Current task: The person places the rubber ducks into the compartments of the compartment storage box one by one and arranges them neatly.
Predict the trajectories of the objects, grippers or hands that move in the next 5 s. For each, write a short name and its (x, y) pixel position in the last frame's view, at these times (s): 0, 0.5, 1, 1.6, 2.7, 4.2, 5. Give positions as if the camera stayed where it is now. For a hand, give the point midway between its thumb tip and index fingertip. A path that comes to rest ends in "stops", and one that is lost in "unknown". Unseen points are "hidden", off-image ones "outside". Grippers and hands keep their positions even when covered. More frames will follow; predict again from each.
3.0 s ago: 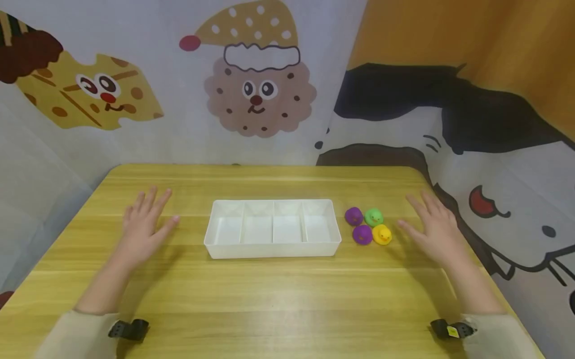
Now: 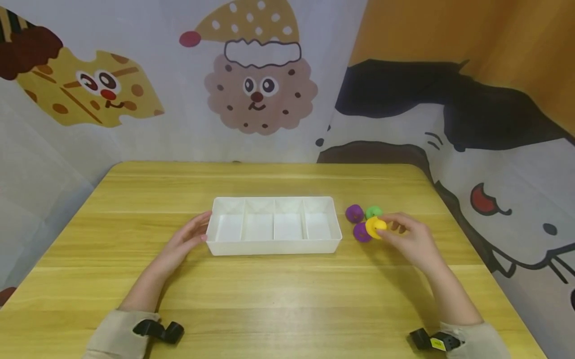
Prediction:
yellow rubber duck: (376, 227) (358, 222) (331, 220) (289, 219) (234, 219) (227, 221) (228, 227)
right hand: (381, 227) (363, 222) (333, 219) (288, 218) (231, 219) (224, 219) (224, 224)

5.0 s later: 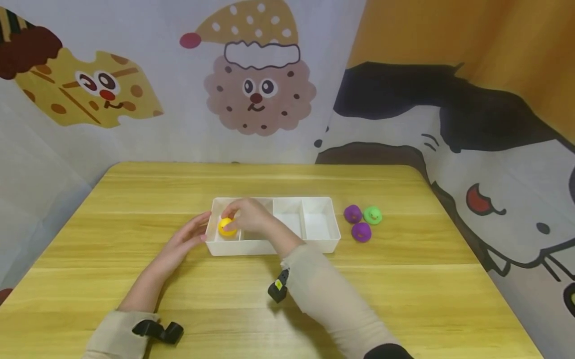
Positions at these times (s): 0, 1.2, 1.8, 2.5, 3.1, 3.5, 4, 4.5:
right hand: (223, 225) (227, 221) (247, 215) (283, 217) (327, 221) (347, 223) (364, 227) (365, 230)

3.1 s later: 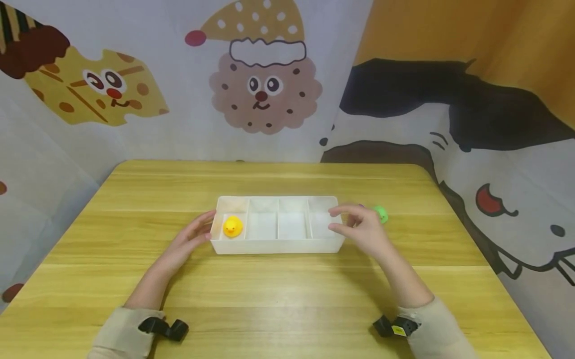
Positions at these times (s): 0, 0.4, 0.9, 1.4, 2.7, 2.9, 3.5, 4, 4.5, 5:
purple rubber duck: (366, 232) (366, 232) (366, 232) (367, 232) (364, 226) (362, 226) (338, 222) (306, 217) (286, 212) (271, 210)
right hand: (332, 220) (353, 223) (370, 227) (371, 230) (369, 225) (367, 225) (347, 224) (311, 218) (290, 211) (273, 208)

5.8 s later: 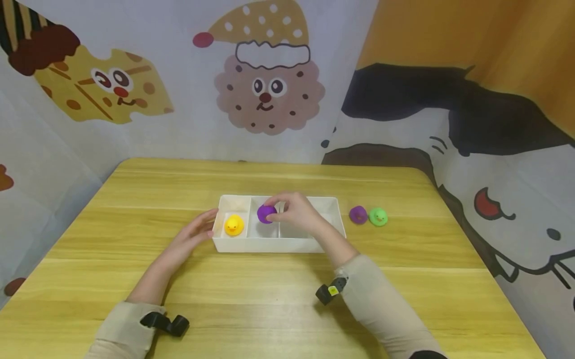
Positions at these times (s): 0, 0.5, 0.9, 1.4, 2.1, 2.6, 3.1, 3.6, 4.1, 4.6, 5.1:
purple rubber duck: (267, 213) (266, 217) (265, 222) stops
right hand: (266, 212) (264, 216) (263, 220) (263, 223) (271, 211) (298, 206) (330, 202) (364, 201) (382, 202) (386, 209) (385, 213)

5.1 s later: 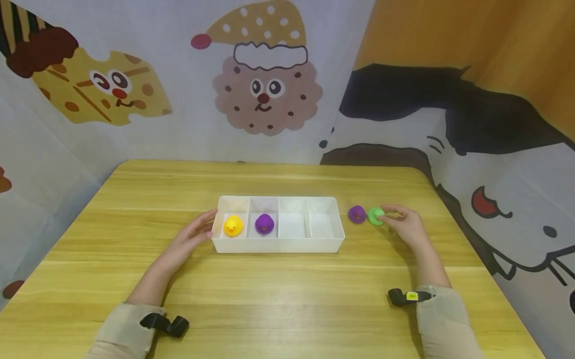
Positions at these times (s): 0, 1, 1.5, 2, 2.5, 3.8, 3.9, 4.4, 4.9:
green rubber duck: (376, 216) (376, 206) (364, 202) (345, 204) (322, 207) (295, 218) (295, 219) (293, 223) (294, 224)
right hand: (383, 212) (383, 202) (371, 198) (350, 202) (327, 205) (295, 214) (294, 216) (293, 219) (292, 221)

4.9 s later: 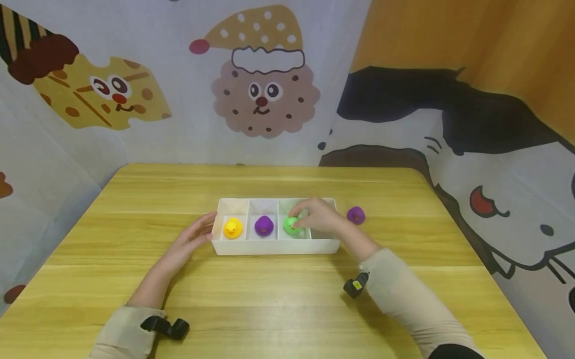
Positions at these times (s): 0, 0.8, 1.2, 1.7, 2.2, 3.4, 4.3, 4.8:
purple rubber duck: (356, 215) (356, 215) (356, 215) (356, 215) (356, 215) (356, 215) (356, 208) (350, 204)
right hand: (291, 223) (294, 219) (308, 213) (337, 205) (358, 204) (360, 213) (360, 206) (355, 203)

